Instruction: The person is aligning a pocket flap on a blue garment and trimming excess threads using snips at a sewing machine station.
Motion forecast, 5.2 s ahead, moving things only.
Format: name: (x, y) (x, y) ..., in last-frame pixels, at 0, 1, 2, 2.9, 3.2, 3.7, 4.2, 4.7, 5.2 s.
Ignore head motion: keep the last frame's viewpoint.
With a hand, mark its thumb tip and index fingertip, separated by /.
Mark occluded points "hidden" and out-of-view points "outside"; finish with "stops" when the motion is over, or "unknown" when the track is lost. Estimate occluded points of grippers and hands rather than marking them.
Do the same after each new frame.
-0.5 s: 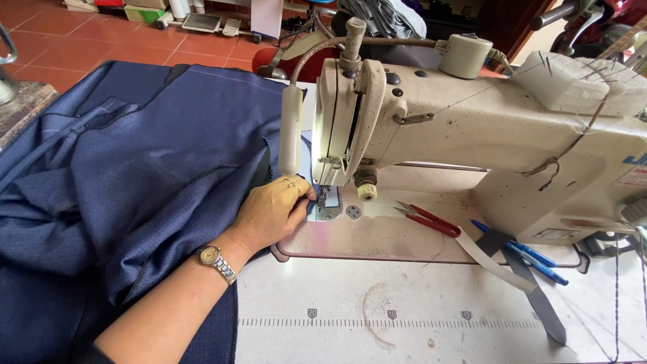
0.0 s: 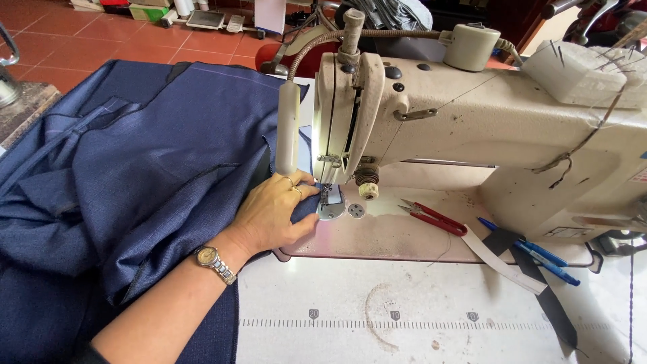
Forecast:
navy blue garment: (142, 187) (133, 215) (129, 216) (213, 236) (217, 234) (220, 237) (252, 251) stops
red thread snips: (434, 218) (359, 260) (336, 225) (443, 263) (481, 255) (447, 283) (596, 309) (614, 324) outside
thin dark thread piece: hidden hidden hidden hidden (431, 255) (419, 255) (479, 274) (555, 306) (585, 346)
left hand: (316, 216)/(315, 196) (290, 281)/(300, 272) (236, 317)/(246, 299) (405, 276)/(400, 274) (414, 262)/(410, 259) (420, 250)/(417, 248) (484, 252)/(477, 251) (580, 303)/(576, 298) (586, 323)/(555, 336)
right hand: (580, 243)/(566, 216) (349, 262)/(347, 286) (337, 237)/(325, 221) (432, 273)/(425, 260) (456, 264)/(456, 236) (419, 277)/(419, 279) (529, 284)/(530, 280) (553, 313)/(547, 310) (599, 353)/(600, 354)

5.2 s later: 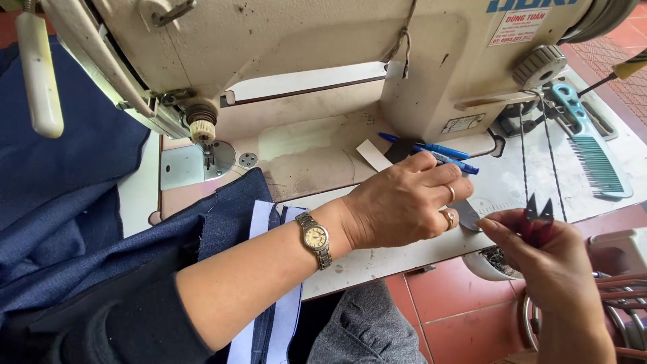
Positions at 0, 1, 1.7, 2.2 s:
red thread snips: (537, 224) (560, 254) (559, 255) (570, 256)
left hand: (450, 198)/(430, 220) (441, 214)/(426, 226) (436, 211)/(419, 226) (435, 213)/(419, 226)
right hand: (485, 224)/(488, 225) (527, 259)/(531, 259) (525, 250)/(572, 286) (530, 250)/(566, 291)

